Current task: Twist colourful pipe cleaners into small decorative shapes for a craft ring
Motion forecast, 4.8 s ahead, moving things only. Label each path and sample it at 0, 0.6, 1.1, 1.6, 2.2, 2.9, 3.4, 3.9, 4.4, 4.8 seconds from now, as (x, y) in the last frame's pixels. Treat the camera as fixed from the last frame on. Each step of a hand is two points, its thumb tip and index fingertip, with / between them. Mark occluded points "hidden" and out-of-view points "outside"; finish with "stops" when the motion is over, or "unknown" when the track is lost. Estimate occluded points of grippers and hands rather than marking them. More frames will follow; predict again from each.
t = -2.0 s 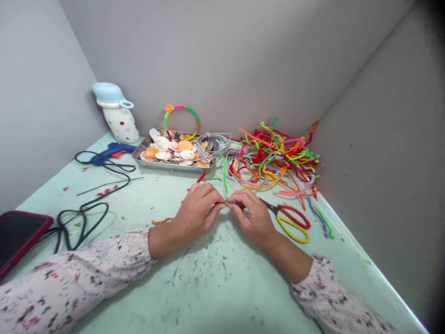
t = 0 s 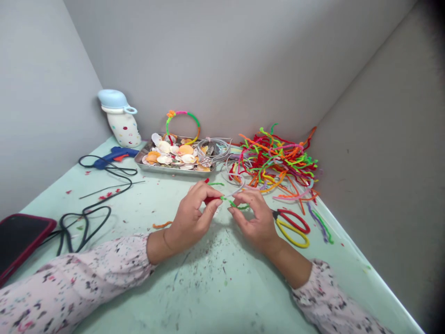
green pipe cleaner: (234, 204) (233, 219) (235, 228) (241, 241) (238, 254) (282, 227) (273, 217) (262, 188) (255, 181) (242, 174)
thin craft ring partly wrapped in red pipe cleaner: (215, 198) (213, 194) (215, 194) (219, 203) (221, 204) (221, 205) (219, 203) (221, 206) (220, 205) (222, 209)
left hand: (220, 201)/(222, 199) (218, 196)/(221, 196) (218, 197)/(223, 196) (224, 205)/(228, 205) (226, 206)/(230, 208) (224, 206)/(228, 209) (223, 206)/(225, 207) (222, 208)/(224, 211) unknown
right hand: (233, 207)/(232, 198) (234, 211)/(226, 212) (234, 209)/(229, 208) (239, 208)/(232, 207) (235, 209)/(233, 207) (231, 208)/(231, 207) (231, 207)/(229, 203) (230, 206)/(229, 209) (231, 205)/(231, 208) (232, 205)/(233, 214)

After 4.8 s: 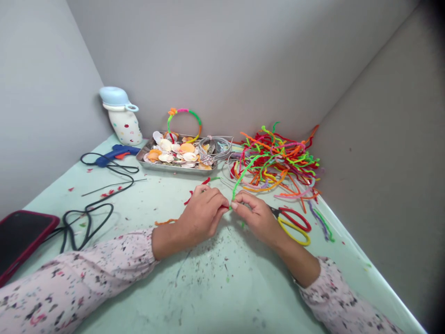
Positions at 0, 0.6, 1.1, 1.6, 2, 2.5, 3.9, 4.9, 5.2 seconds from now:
green pipe cleaner: (244, 172) (240, 167) (234, 169) (225, 180) (222, 182) (222, 180) (232, 205) (278, 210) (266, 185)
right hand: (234, 203)/(235, 211) (234, 206)/(233, 200) (234, 205)/(232, 201) (235, 206)/(231, 201) (234, 206)/(231, 203) (234, 206)/(230, 205) (235, 211)/(234, 206) stops

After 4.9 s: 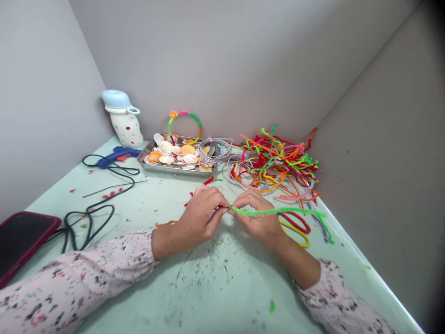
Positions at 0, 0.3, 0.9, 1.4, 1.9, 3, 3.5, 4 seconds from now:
green pipe cleaner: (277, 212) (266, 187) (250, 176) (246, 173) (239, 169) (228, 182) (227, 183) (229, 187)

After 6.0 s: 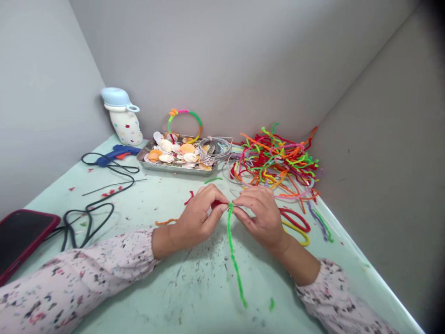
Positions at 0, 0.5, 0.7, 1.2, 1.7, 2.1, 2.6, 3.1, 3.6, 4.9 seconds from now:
green pipe cleaner: (233, 255) (273, 233) (274, 200) (262, 181) (245, 174) (245, 174) (237, 180) (231, 179) (227, 188) (229, 207)

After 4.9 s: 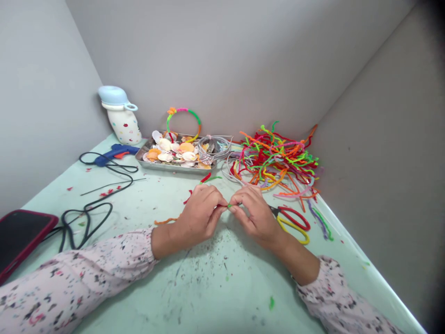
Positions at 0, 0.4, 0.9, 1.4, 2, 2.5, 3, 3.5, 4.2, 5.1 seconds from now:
green pipe cleaner: (229, 206) (229, 207) (229, 207) (230, 207) (232, 213) (251, 235) (268, 200) (258, 193) (242, 183) (233, 183)
right hand: (232, 207)/(231, 209) (233, 206)/(231, 209) (233, 206)/(231, 209) (237, 202)/(233, 194) (232, 204)/(231, 200) (233, 206)/(230, 200) (234, 206)/(229, 203) (232, 206)/(231, 203) (233, 202)/(234, 209) (230, 203)/(233, 213)

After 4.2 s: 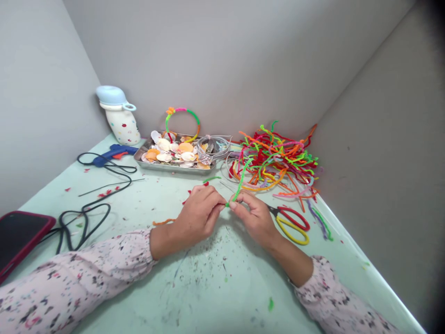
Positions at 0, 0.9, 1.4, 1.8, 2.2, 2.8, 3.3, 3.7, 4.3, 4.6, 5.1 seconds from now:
green pipe cleaner: (241, 183) (232, 183) (228, 184) (233, 181) (229, 184) (227, 181) (226, 181) (224, 182) (219, 193) (219, 189) (227, 206)
right hand: (232, 202)/(233, 209) (229, 204)/(232, 214) (228, 204)/(230, 214) (230, 201)/(230, 209) (229, 201)/(232, 211) (231, 204)/(233, 197) (229, 205)/(228, 203) (230, 205)/(228, 203) (231, 206)/(228, 204) (232, 208)/(229, 204) (233, 208)/(228, 208)

